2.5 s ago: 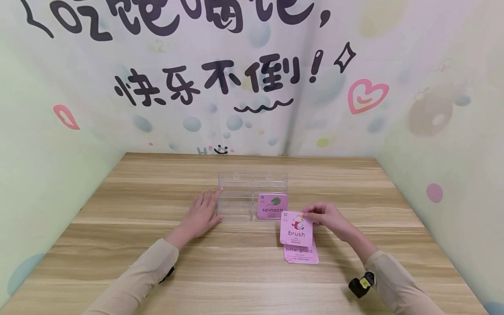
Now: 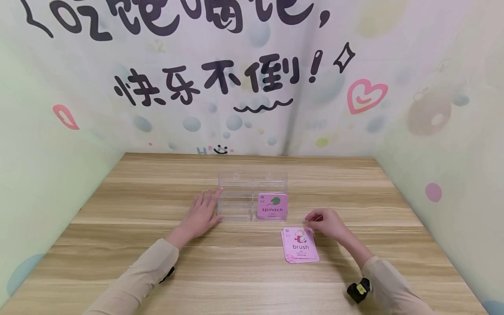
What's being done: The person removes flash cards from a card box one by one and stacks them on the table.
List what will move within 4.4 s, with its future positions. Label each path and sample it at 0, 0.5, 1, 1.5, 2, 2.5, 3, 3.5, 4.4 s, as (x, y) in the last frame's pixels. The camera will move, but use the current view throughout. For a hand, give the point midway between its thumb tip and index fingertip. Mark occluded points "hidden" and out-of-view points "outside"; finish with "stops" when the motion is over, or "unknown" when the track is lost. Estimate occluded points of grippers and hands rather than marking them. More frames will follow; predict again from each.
right hand: (305, 222) (296, 207) (290, 201) (286, 199) (284, 198) (284, 198) (285, 197) (286, 196) (291, 193)

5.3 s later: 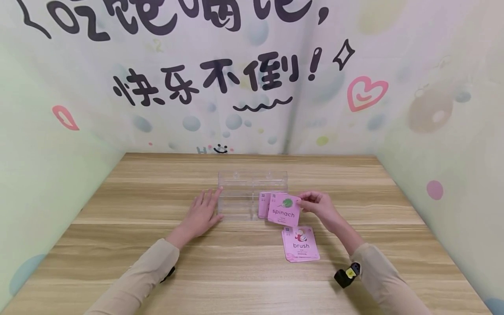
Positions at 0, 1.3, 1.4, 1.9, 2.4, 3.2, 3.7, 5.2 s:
pink spinach flash card: (283, 210) (296, 223) (296, 224) (299, 229) (300, 235) (301, 242) stops
right hand: (296, 201) (307, 212) (307, 213) (309, 217) (308, 221) (306, 228) (307, 230) (304, 212)

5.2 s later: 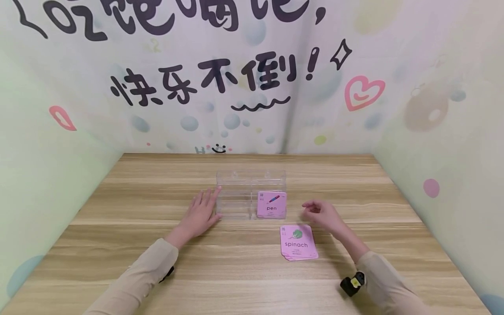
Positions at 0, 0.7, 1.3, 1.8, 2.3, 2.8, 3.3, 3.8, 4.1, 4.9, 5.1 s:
right hand: (302, 211) (295, 205) (288, 199) (285, 198) (283, 196) (281, 196) (282, 193) (285, 188) (287, 186) (294, 192) (295, 196)

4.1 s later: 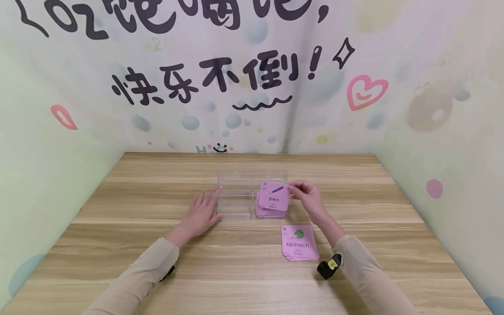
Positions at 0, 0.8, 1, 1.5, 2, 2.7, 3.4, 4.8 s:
pink pen flash card: (274, 196) (281, 202) (283, 207) (285, 216) (291, 224) (299, 238) stops
right hand: (288, 186) (295, 192) (296, 196) (298, 204) (302, 211) (308, 223) stops

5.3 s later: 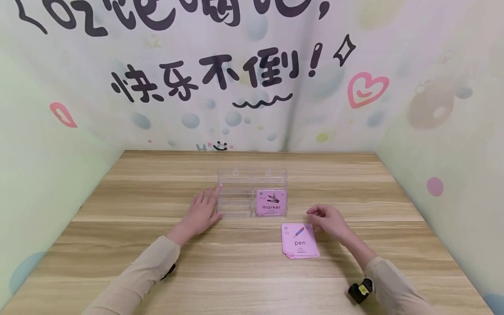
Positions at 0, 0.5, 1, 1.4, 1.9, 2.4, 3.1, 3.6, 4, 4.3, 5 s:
right hand: (307, 216) (301, 212) (294, 205) (290, 200) (287, 193) (284, 192) (280, 195) (281, 192) (283, 190) (284, 189) (289, 185)

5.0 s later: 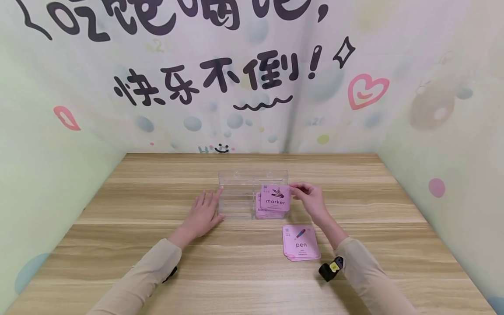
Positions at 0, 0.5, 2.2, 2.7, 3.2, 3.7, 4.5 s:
pink marker flash card: (276, 198) (282, 198) (299, 226) (301, 236) (302, 239) stops
right hand: (289, 187) (296, 188) (311, 213) (312, 221) (311, 225) (309, 227) (311, 220)

